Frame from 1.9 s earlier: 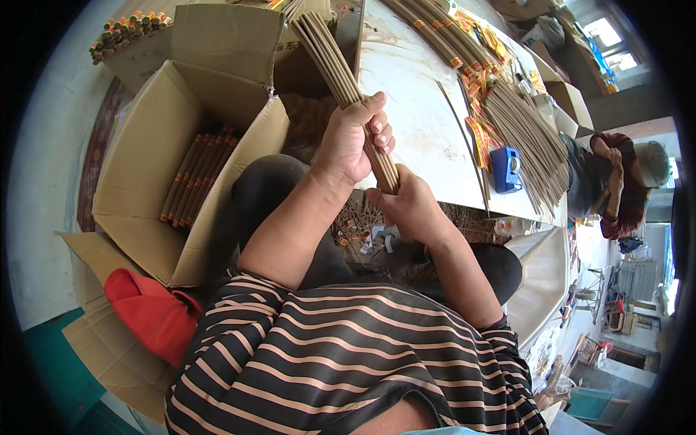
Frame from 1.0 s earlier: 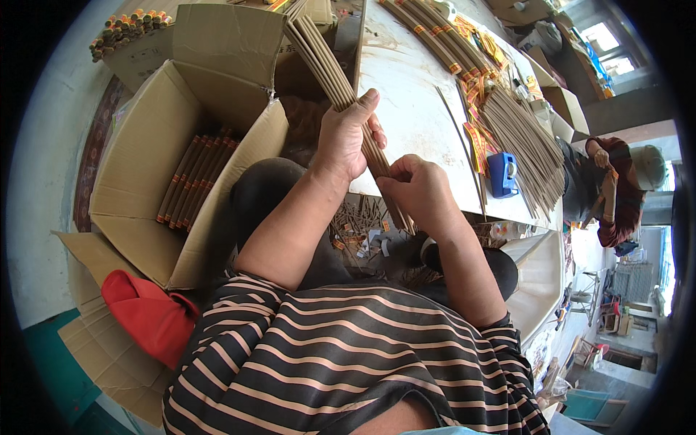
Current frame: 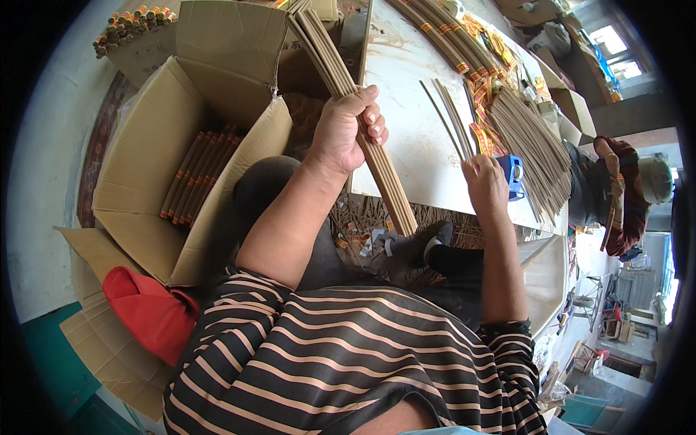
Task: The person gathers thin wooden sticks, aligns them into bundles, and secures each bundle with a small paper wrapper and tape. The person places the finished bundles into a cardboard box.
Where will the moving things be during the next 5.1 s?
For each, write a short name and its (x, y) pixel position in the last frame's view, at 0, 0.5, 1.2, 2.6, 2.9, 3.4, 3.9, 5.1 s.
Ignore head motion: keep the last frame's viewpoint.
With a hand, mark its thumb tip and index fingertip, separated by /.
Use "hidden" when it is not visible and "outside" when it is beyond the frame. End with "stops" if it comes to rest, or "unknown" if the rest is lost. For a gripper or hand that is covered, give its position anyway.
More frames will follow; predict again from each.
bundle of thin brown sticks: (361, 122) (351, 118) (357, 112) (347, 112) (362, 115) (355, 131) (503, 125) (464, 118)
left hand: (372, 84)/(361, 109) (362, 82)/(358, 105) (376, 88)/(373, 118) (355, 74)/(344, 105) (380, 92)/(367, 116) (346, 72)/(341, 94) (562, 143)/(539, 141) (513, 111)/(490, 111)
right hand: (466, 164)/(477, 162) (376, 185)/(393, 185) (383, 179)/(397, 175) (470, 197)/(476, 196) (440, 155)/(448, 151) (373, 204)/(387, 204) (427, 159)/(434, 156) (417, 172)/(423, 179)

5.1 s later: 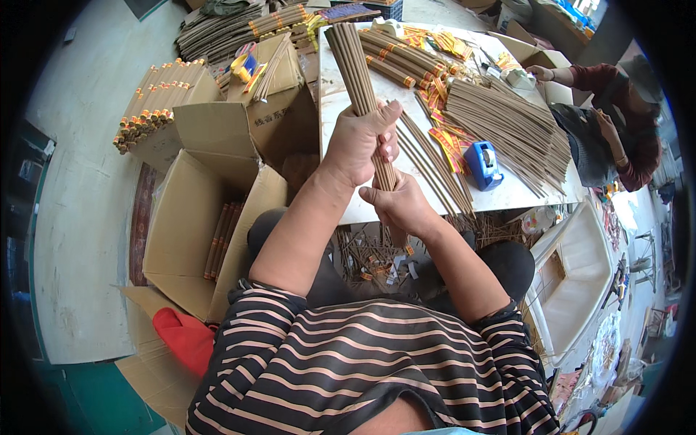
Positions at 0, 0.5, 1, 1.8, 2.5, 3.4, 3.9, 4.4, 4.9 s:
bundle of thin brown sticks: (373, 133) (351, 137) (383, 124) (380, 133) (410, 132) (491, 200) (468, 211) (430, 205) (366, 166)
red and yellow paper wrapper: (448, 149) (448, 149) (448, 149) (448, 149) (448, 149) (448, 149) (448, 149) (448, 149) (442, 134)
left hand: (399, 105)/(384, 116) (346, 56)/(334, 90) (412, 100)/(396, 112) (408, 128)/(396, 140) (442, 150)/(426, 154) (452, 235)/(453, 210) (445, 245)/(443, 219) (428, 224)/(424, 210) (386, 180)/(375, 179)
right hand: (361, 191)/(374, 195) (353, 208)/(369, 208) (368, 167)/(376, 164) (369, 160)/(374, 144) (463, 156)/(456, 109) (496, 171)/(498, 194) (471, 181)/(479, 205) (523, 94)/(517, 107) (441, 142)/(452, 135)

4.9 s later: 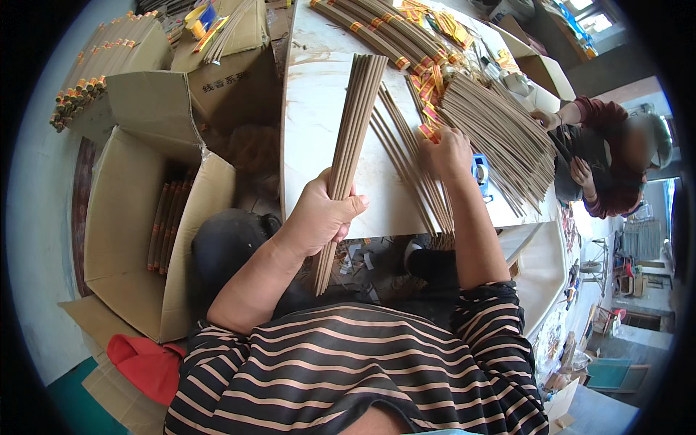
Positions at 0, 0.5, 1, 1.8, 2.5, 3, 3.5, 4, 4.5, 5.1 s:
bundle of thin brown sticks: (343, 177) (357, 184) (369, 221) (410, 252) (407, 253) (375, 251) (377, 250) (378, 255) (378, 257) (388, 285)
red and yellow paper wrapper: (430, 134) (447, 172) (427, 256) (453, 270) (458, 276) (436, 303) (410, 300) (407, 299) (399, 290) (392, 289)
left hand: (367, 199)/(353, 195) (384, 207)/(365, 203) (400, 243)/(377, 234) (433, 288)/(419, 255) (427, 285)/(413, 267) (395, 280)/(384, 257) (390, 280)/(385, 251) (377, 269)/(362, 244) (375, 277)/(362, 254) (389, 307)/(380, 280)
right hand: (426, 140)/(438, 134) (443, 153)/(439, 148) (427, 219)/(430, 208) (457, 193)/(443, 195) (469, 180)/(453, 186) (432, 266)/(441, 230) (390, 267)/(396, 265) (384, 263)/(395, 269) (378, 272)/(388, 255) (391, 298)/(391, 275)

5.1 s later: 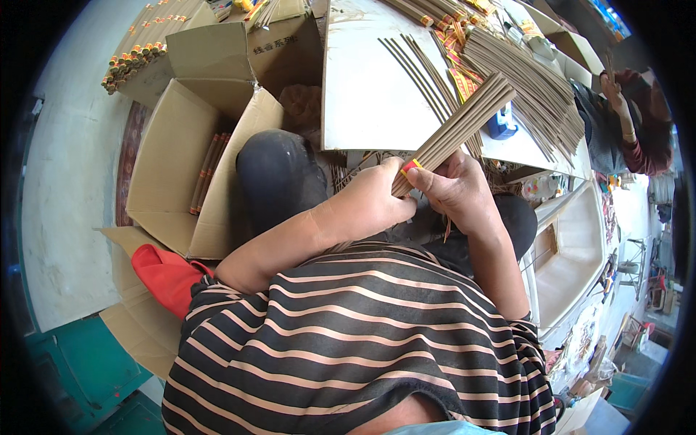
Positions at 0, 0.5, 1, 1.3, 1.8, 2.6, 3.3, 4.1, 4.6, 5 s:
bundle of thin brown sticks: (413, 172) (423, 173) (423, 168) (420, 162) (406, 153) (424, 158) (446, 164) (436, 155) (436, 157) (433, 146)
red and yellow paper wrapper: (415, 170) (423, 175) (420, 177) (415, 173) (404, 157) (417, 164) (435, 175) (421, 156) (424, 167) (430, 161)
left hand: (415, 198)/(408, 178) (414, 168)/(423, 195) (403, 159)/(412, 195) (399, 156)/(410, 191) (393, 153)/(400, 170) (407, 161)/(405, 123) (418, 161)/(438, 192) (425, 160)/(423, 152) (421, 173)/(432, 136) (405, 164)/(421, 123)
right hand: (413, 171)/(415, 160) (419, 181)/(417, 171) (416, 180)/(414, 160) (411, 178)/(414, 152) (401, 167)/(413, 178) (426, 178)/(406, 161) (435, 196)/(419, 151) (432, 154)/(428, 153) (433, 150)/(432, 152) (434, 137)/(429, 149)

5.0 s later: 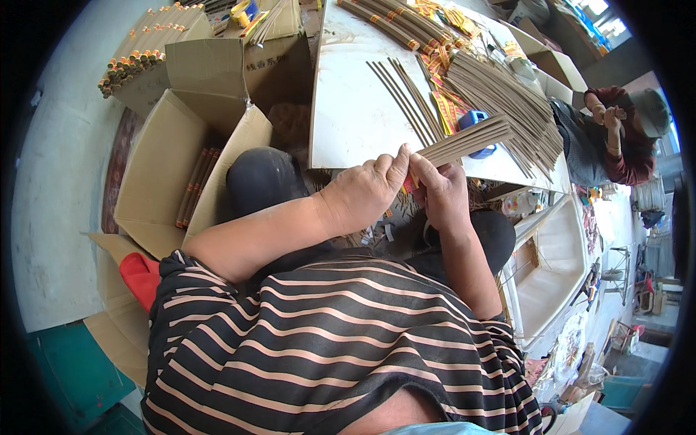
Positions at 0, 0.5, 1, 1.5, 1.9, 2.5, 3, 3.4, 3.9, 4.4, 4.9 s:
bundle of thin brown sticks: (413, 165) (404, 155) (403, 160) (402, 164) (423, 163) (439, 127) (471, 106) (469, 107) (471, 108) (458, 115) (439, 134)
red and yellow paper wrapper: (410, 179) (402, 163) (401, 163) (398, 167) (409, 169) (443, 121) (479, 96) (479, 95) (480, 97) (465, 104) (440, 132)
left hand: (387, 183)/(402, 144) (383, 175)/(393, 135) (398, 185)/(397, 141) (398, 166)/(405, 177) (406, 172)/(408, 180) (446, 124)/(446, 135) (483, 95)/(482, 105) (483, 95)/(480, 106) (483, 96)/(481, 107) (467, 105)/(464, 118) (455, 149)/(447, 147)
right hand: (414, 157)/(410, 168) (396, 166)/(404, 162) (403, 167)/(410, 151) (405, 173)/(408, 146) (455, 118)/(437, 120) (496, 139)/(497, 138) (481, 140)/(481, 146) (487, 155)/(485, 160) (483, 158)/(479, 161) (500, 146)/(496, 149) (459, 144)/(456, 149)

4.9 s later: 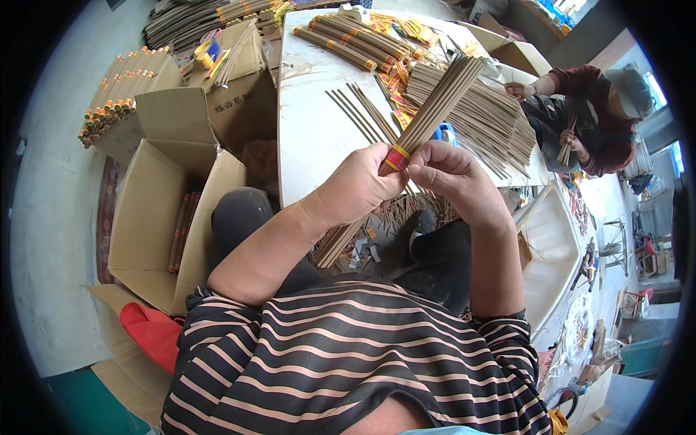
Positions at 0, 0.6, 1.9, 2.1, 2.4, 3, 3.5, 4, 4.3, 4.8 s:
bundle of thin brown sticks: (396, 161) (393, 162) (393, 168) (392, 168) (394, 166) (394, 164) (396, 160) (391, 157) (390, 156) (365, 83)
red and yellow paper wrapper: (397, 159) (394, 161) (394, 165) (393, 166) (401, 163) (397, 161) (396, 160) (391, 156) (390, 154) (361, 95)
left hand: (413, 174)/(406, 172) (403, 182)/(394, 175) (406, 189)/(405, 180) (405, 188)/(406, 178) (392, 155)/(404, 175) (385, 144)/(402, 169) (380, 138)/(410, 160) (372, 134)/(412, 157) (369, 131)/(418, 142) (369, 97)/(384, 101)
right hand: (413, 170)/(413, 175) (399, 168)/(405, 175) (395, 172)/(408, 172) (399, 172)/(408, 170) (399, 172)/(408, 170) (398, 168)/(415, 170) (401, 164)/(404, 157) (407, 157)/(407, 155) (408, 158)/(401, 150) (387, 139)/(381, 144)

